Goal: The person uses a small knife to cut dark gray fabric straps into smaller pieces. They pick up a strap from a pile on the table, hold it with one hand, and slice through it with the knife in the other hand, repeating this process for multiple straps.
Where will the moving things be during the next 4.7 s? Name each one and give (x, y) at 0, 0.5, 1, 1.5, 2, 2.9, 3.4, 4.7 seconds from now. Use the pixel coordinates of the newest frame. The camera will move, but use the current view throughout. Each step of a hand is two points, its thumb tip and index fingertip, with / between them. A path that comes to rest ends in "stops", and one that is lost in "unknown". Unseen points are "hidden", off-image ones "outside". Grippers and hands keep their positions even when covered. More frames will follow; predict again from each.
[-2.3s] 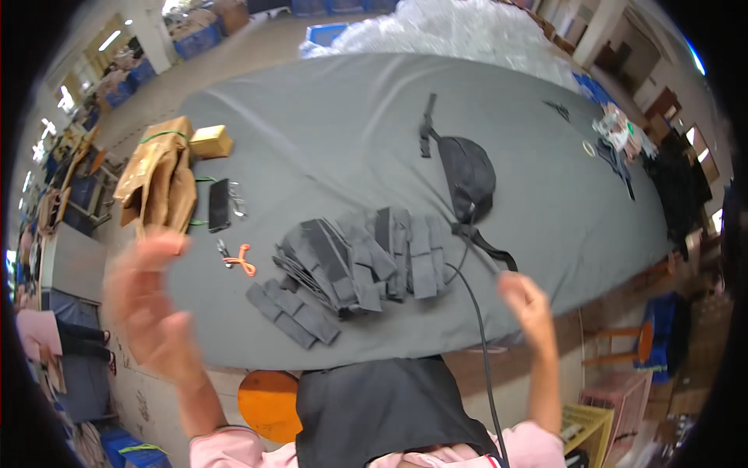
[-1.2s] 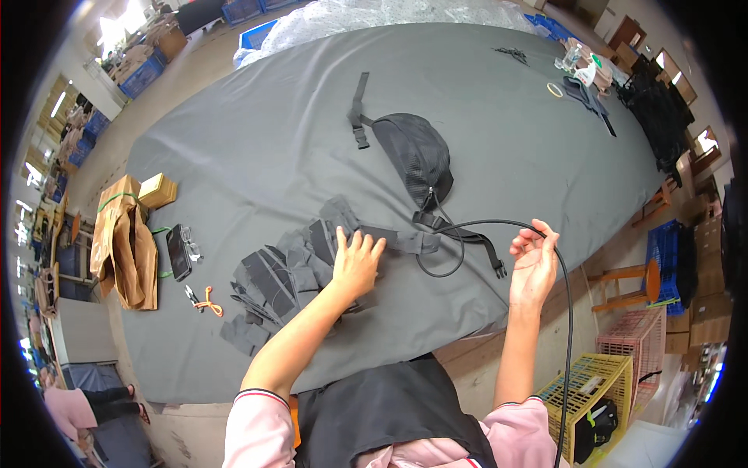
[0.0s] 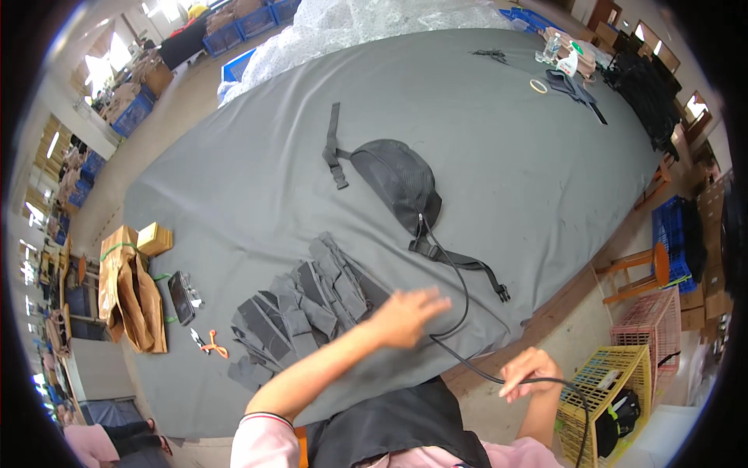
round orange stool: (302, 447) (302, 447) (302, 447) (302, 447) (302, 447) (302, 447) (291, 460) hidden
black cable: (479, 370) (475, 325) (476, 331) (463, 343) (428, 331) stops
left hand: (419, 331)/(448, 301) (474, 333)/(474, 326) (466, 341)/(472, 327) (441, 374)/(444, 342) (390, 383)/(387, 355) (341, 453)/(351, 453) (342, 453)/(349, 447) (193, 388)/(190, 383)
right hand: (520, 394)/(506, 390) (406, 380)/(403, 384) (301, 336)/(297, 337) (385, 198)/(389, 175) (407, 186)/(408, 172) (286, 309)/(278, 301) (352, 433)/(351, 429) (215, 414)/(212, 413)

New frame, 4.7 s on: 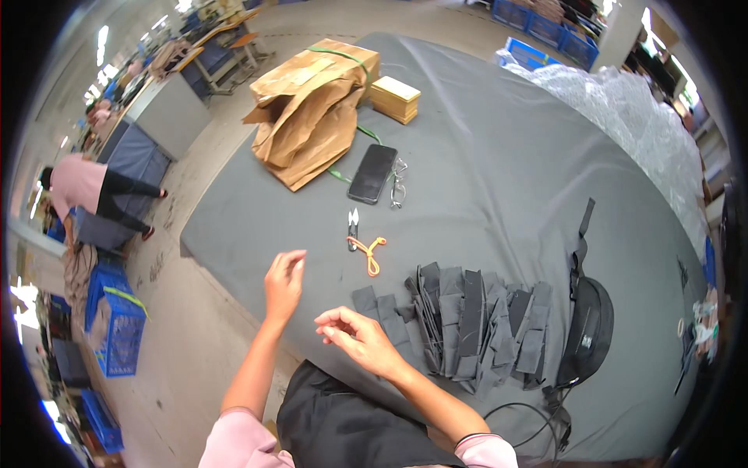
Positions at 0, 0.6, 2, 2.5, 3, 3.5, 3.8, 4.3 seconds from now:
eyeglasses: (399, 184) (399, 184) (398, 199) (367, 297) (378, 356) (408, 363) (415, 370) (388, 383)
left hand: (301, 260)/(302, 253) (355, 240)/(348, 226) (375, 191)/(377, 200) (348, 276)/(354, 288) (393, 359)/(390, 336) (374, 343)/(376, 342) (388, 358)/(396, 357) (373, 372)/(377, 367)
right hand: (328, 330)/(320, 322) (310, 363)/(309, 354) (361, 340)/(360, 328) (362, 324)/(355, 305) (393, 339)/(405, 316) (423, 361)/(432, 351) (428, 364)/(433, 355) (401, 394)/(404, 386)

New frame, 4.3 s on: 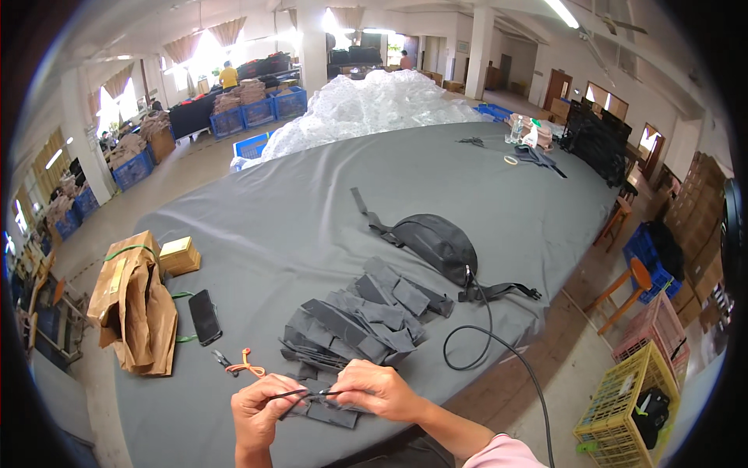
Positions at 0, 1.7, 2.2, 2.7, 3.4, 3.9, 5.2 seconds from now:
dark gray fabric strap: (325, 414) (325, 414) (325, 414) (325, 414) (330, 379) (307, 351) (286, 399)
eyeglasses: (310, 395) (434, 406) hidden hidden hidden hidden hidden
left hand: (294, 399)/(296, 397) outside unknown
right hand: (339, 400)/(334, 394) (505, 464)/(531, 434) unknown

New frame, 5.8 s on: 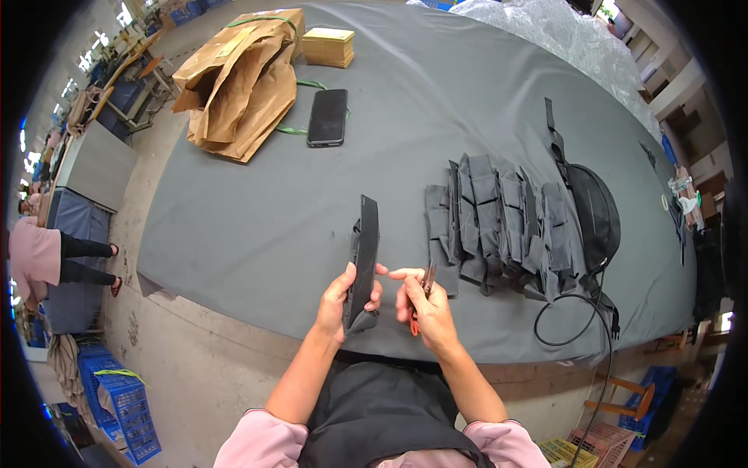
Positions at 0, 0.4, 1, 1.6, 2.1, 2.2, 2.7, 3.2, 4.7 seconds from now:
dark gray fabric strap: (363, 264) (364, 271) (378, 266) (372, 302) (374, 308) (374, 308) (378, 312) (377, 316) (370, 354)
thread snips with orange cord: (423, 292) (421, 292) (415, 278) (412, 284) (405, 297) (402, 298) (402, 294) (410, 297) (406, 309)
left hand: (345, 261)/(380, 260) (352, 275)/(385, 263) (363, 275)/(356, 252) (361, 264)/(372, 278) (363, 266)/(372, 282) (365, 267)/(374, 283) (371, 270)/(380, 287) (373, 272)/(383, 292) (398, 314)/(406, 326)
right hand: (405, 280)/(393, 278) (399, 284)/(388, 275) (382, 284)/(402, 243) (396, 292)/(392, 276) (400, 304)/(401, 277) (401, 304)/(399, 280) (403, 301)/(402, 281) (405, 303)/(404, 285) (412, 326)/(407, 323)

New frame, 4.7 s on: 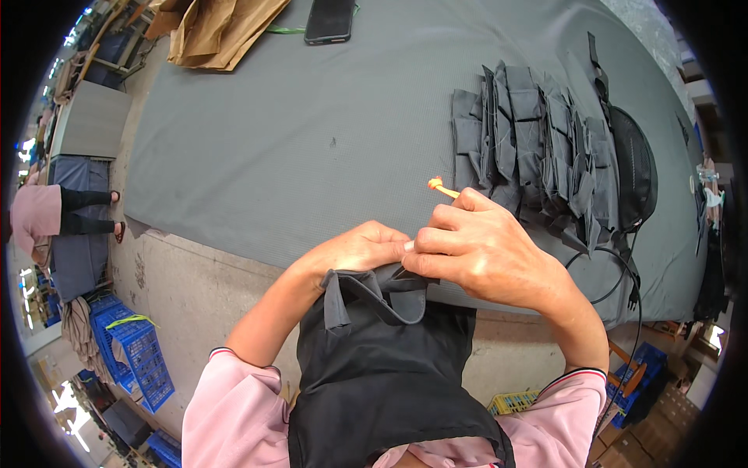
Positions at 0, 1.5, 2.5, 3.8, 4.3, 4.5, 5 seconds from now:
dark gray fabric strap: (374, 295) (379, 305) (409, 247) (386, 177) (381, 178) (377, 177) (379, 172)
thread snips with orange cord: (423, 240) (428, 247) (506, 275) (421, 238) (424, 234) (414, 232) (415, 226)
left hand: (412, 245)/(420, 260) (416, 275)/(424, 280) (418, 239)/(413, 226) (393, 226)/(368, 183) (389, 224)/(363, 182) (388, 222)/(360, 176) (373, 196)/(397, 196)
right hand: (431, 267)/(425, 262) (434, 284)/(424, 282) (467, 280)/(470, 268) (421, 249)/(424, 218) (425, 245)/(427, 220) (421, 242)/(425, 220) (400, 226)/(402, 221)

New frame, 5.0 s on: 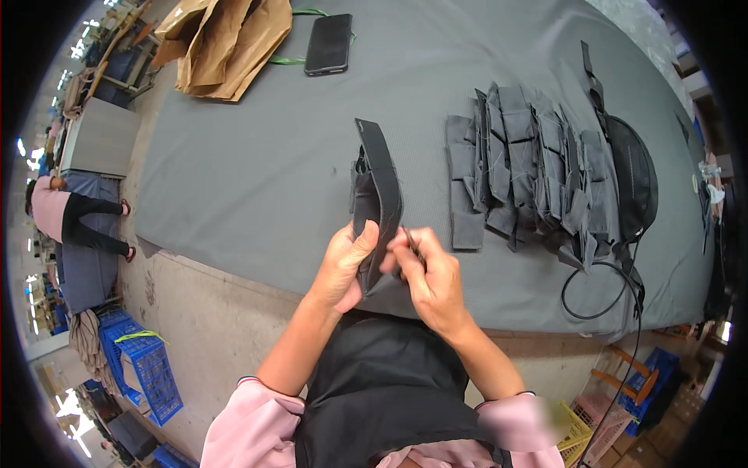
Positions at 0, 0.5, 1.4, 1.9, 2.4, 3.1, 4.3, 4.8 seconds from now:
dark gray fabric strap: (376, 201) (360, 203) (360, 210) (362, 211) (366, 208) (375, 211) (369, 221) (376, 227)
thread snips with orange cord: (411, 252) (409, 271) (383, 282) (378, 283) (396, 269) (403, 261) (422, 270) (419, 271)
left hand: (370, 225)/(394, 222) (363, 208)/(373, 200) (330, 191)/(371, 201) (327, 194)/(371, 196) (340, 197)/(377, 203) (345, 207)/(376, 204) (340, 209)/(377, 207) (348, 214)/(384, 217)
right hand: (397, 252)/(399, 247) (391, 280)/(406, 257) (380, 288)/(384, 272) (378, 288)/(381, 272) (392, 275)/(398, 257) (399, 267)/(406, 250) (416, 273)/(425, 260) (417, 275)/(425, 263)

